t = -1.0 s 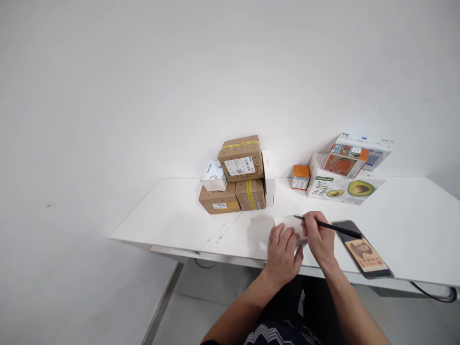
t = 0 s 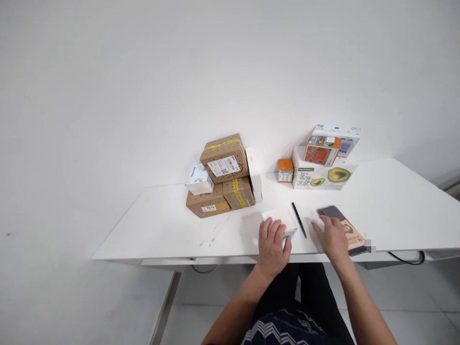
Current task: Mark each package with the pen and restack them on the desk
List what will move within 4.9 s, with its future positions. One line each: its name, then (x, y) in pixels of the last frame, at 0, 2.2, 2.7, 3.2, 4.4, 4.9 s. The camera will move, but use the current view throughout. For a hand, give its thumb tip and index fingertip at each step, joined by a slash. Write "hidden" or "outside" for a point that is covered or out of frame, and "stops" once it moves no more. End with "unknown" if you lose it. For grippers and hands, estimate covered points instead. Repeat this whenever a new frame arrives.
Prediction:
smartphone with illustrated case: (344, 229) (290, 254) (289, 252) (304, 248) (346, 228) (348, 230)
small white and blue carton: (279, 224) hidden hidden hidden (282, 177) (286, 179)
left hand: (286, 238)/(286, 226) (279, 242)/(280, 237) unknown
right hand: (314, 222)/(320, 217) (297, 238)/(276, 245) (294, 234)/(268, 232) (312, 235)/(289, 232) (324, 232)/(326, 224) (312, 241)/(309, 238)

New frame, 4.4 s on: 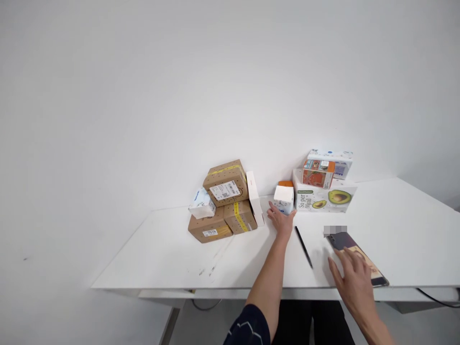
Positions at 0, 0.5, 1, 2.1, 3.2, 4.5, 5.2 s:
flat white power bank box: (252, 185) (254, 189) (256, 193) (280, 260) (275, 258) (278, 257) (277, 261)
left hand: (294, 210)/(269, 202) (261, 205)/(250, 196) (248, 205)/(239, 196) (258, 260)/(252, 241) (243, 250)/(247, 250) (251, 260)/(247, 248) (265, 269)/(251, 242)
right hand: (331, 261)/(333, 251) (318, 271)/(314, 267) (319, 268)/(316, 269) (303, 276)/(305, 260) (302, 284)/(299, 267) (299, 277)/(303, 268) (305, 247)/(305, 243)

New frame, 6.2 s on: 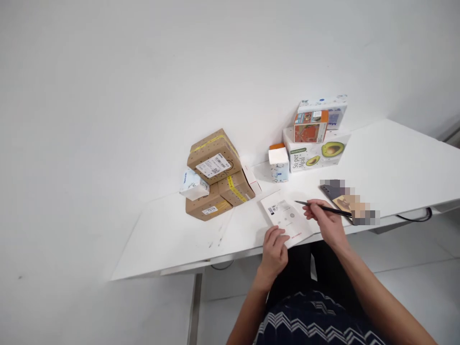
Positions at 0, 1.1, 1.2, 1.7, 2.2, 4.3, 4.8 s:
black pen: (323, 208) (283, 196) (281, 197) (284, 195) (301, 192) (301, 195) (301, 195)
smartphone with illustrated case: (347, 202) (347, 202) (347, 202) (347, 202) (347, 202) (277, 222) (278, 221)
left hand: (280, 244)/(291, 239) (280, 220)/(285, 220) (280, 220)/(285, 220) (279, 222)/(285, 220) (278, 221)/(284, 221) (265, 215)/(275, 219) unknown
right hand: (312, 203)/(309, 203) (273, 199)/(274, 201) (273, 200)/(274, 201) (274, 198)/(276, 200) (300, 196)/(304, 194) (281, 212)/(271, 216) (281, 211)/(266, 213)

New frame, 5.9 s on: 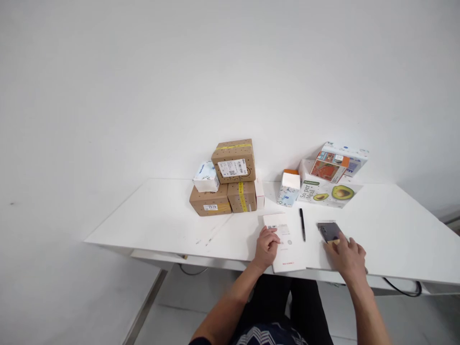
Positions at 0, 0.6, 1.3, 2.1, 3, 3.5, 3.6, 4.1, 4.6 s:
flat white power bank box: (284, 241) (278, 244) (293, 178) stops
flat white power bank box: (259, 194) (259, 194) (259, 194) (260, 188) (306, 247) (289, 248) (288, 248) (283, 251) (275, 252)
left hand: (274, 242)/(280, 246) (269, 256)/(269, 243) (270, 254)/(277, 250) (270, 258)/(276, 255) (266, 255)/(272, 252) (250, 242)/(251, 236) (250, 242)/(251, 237) (250, 239)/(249, 234) (252, 235)/(247, 228)
right hand: (328, 241)/(337, 235) (288, 269)/(294, 267) (302, 184)/(306, 189) (257, 202)/(257, 196) (329, 264)/(332, 255) (312, 246)/(309, 244) (311, 247)/(308, 243) (305, 255)/(303, 248) (294, 267)/(292, 255)

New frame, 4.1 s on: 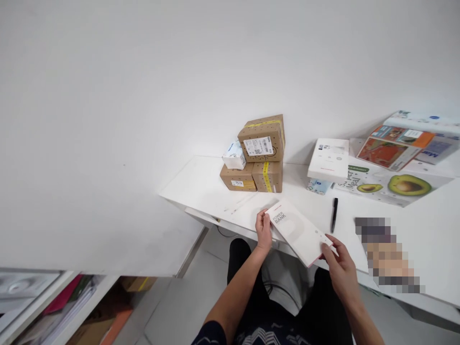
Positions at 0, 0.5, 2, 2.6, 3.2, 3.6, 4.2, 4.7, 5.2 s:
flat white power bank box: (298, 232) (290, 231) (283, 214) (286, 220) (284, 213) (286, 213) (287, 216) (288, 217) (293, 217)
left hand: (267, 214)/(268, 211) (269, 211)/(266, 204) (281, 228)/(264, 201) (261, 208)/(260, 201) (260, 210)/(258, 201) (262, 212)/(261, 203) (260, 210)/(260, 203) (260, 211)/(261, 204) (265, 215)/(264, 209)
right hand: (323, 242)/(324, 236) (308, 250)/(310, 240) (295, 231)/(303, 225) (308, 229)/(316, 221) (305, 227)/(311, 218) (307, 226)/(314, 215) (309, 229)/(315, 217) (309, 231)/(316, 219) (327, 227)/(324, 228)

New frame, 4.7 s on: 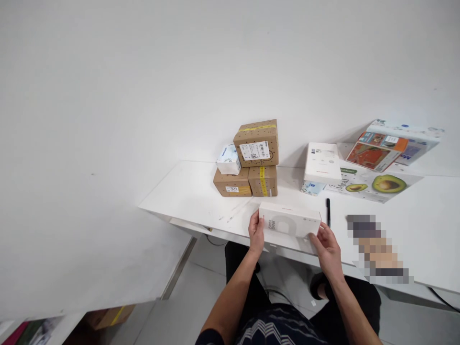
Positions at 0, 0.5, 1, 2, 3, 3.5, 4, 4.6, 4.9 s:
black pen: (328, 213) (328, 213) (328, 213) (337, 208) (301, 216) (297, 216) (296, 217) (348, 215) (329, 223)
flat white power bank box: (290, 221) (296, 221) (291, 220) (295, 222) (300, 225) stops
left hand: (261, 218)/(260, 210) (267, 221)/(265, 216) (262, 223)/(262, 219) (274, 225)/(277, 218) (271, 225)/(277, 223) stops
right hand: (311, 234)/(316, 221) (329, 229)/(324, 229) (315, 236)/(318, 230) (334, 218)/(338, 220) (287, 214)/(287, 218) (285, 216)/(285, 220) (284, 217)/(285, 220) (338, 222)/(340, 225) (333, 226)/(335, 226)

